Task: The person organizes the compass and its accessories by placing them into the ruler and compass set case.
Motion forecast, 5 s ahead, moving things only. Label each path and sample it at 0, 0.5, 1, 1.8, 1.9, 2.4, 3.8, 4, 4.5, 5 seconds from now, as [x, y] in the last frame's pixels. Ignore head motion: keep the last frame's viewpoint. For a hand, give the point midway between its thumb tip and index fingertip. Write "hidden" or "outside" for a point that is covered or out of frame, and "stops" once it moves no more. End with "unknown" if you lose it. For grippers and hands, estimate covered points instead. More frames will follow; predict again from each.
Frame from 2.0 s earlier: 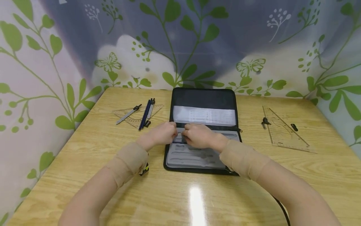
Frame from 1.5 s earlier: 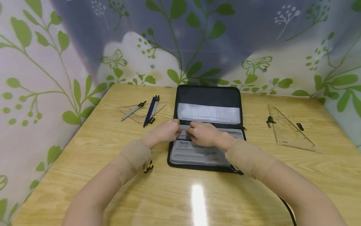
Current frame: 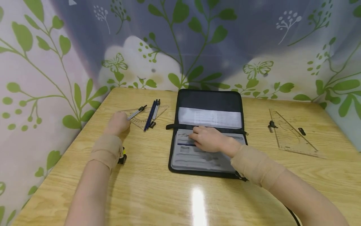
silver compass with black head: [135, 114] [135, 114] [136, 115] [164, 109] [173, 110] [200, 133] [198, 155] [198, 156] [195, 162] [194, 163]
left hand: [130, 122] [127, 122] [127, 124] [154, 115] [163, 115] [184, 131] [183, 152] [183, 153] [181, 159] [180, 159]
right hand: [191, 139] [191, 139] [191, 139] [200, 126] [203, 119] [208, 133] [210, 155] [210, 155] [207, 161] [206, 162]

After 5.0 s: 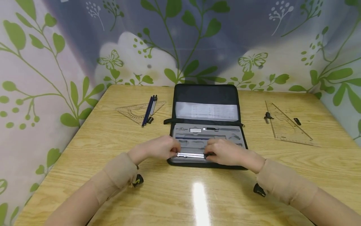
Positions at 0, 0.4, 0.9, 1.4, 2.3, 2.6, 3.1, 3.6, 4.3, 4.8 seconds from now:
right hand: [204, 155] [205, 155] [208, 156] [208, 155] [204, 156] [204, 156] [213, 144] unknown

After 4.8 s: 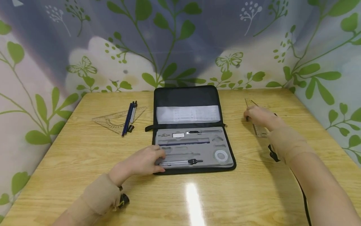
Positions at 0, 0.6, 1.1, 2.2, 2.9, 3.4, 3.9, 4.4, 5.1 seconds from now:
small gray metal compass attachment: [247, 119] [245, 116] [229, 119] [217, 146] stops
right hand: [243, 119] [243, 118] [228, 120] [216, 144] [217, 145] [217, 144] [218, 144] [218, 145] [221, 145]

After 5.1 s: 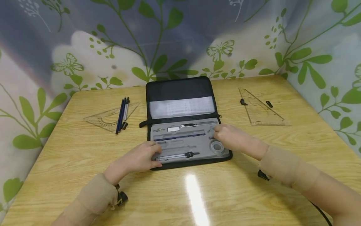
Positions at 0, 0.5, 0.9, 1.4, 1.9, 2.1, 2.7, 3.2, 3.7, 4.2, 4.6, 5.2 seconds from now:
small oblong black compass accessory: [269, 104] [269, 104] [269, 104] [269, 104] [269, 104] [269, 103] [268, 103] [269, 103] [266, 100] [262, 97] [256, 95] [229, 98]
right hand: [217, 136] [217, 135] [216, 133] [255, 96] [267, 97] [266, 102] [264, 105] [265, 106] [263, 102] [259, 100] [254, 96] [229, 100]

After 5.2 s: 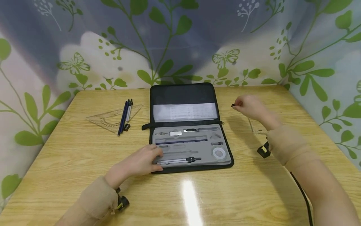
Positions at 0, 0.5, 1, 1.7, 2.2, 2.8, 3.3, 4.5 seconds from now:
small oblong black compass accessory: [234, 105] [207, 117] [183, 138] [175, 146] stops
right hand: [232, 107] [206, 119] [183, 137] [176, 146] stops

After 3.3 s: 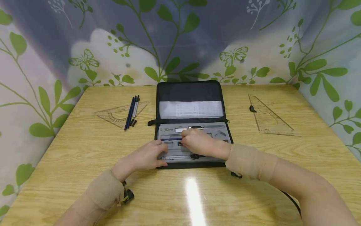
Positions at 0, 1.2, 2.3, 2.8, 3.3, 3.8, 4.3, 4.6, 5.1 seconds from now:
small black pencil sharpener: [133, 122] [133, 122] [133, 122] [134, 123] [137, 122] [155, 128] [167, 141] [169, 144] [169, 144]
left hand: [168, 158] [168, 157] [153, 134] [134, 122] [138, 125] [156, 128] [165, 141] [167, 143] [168, 144]

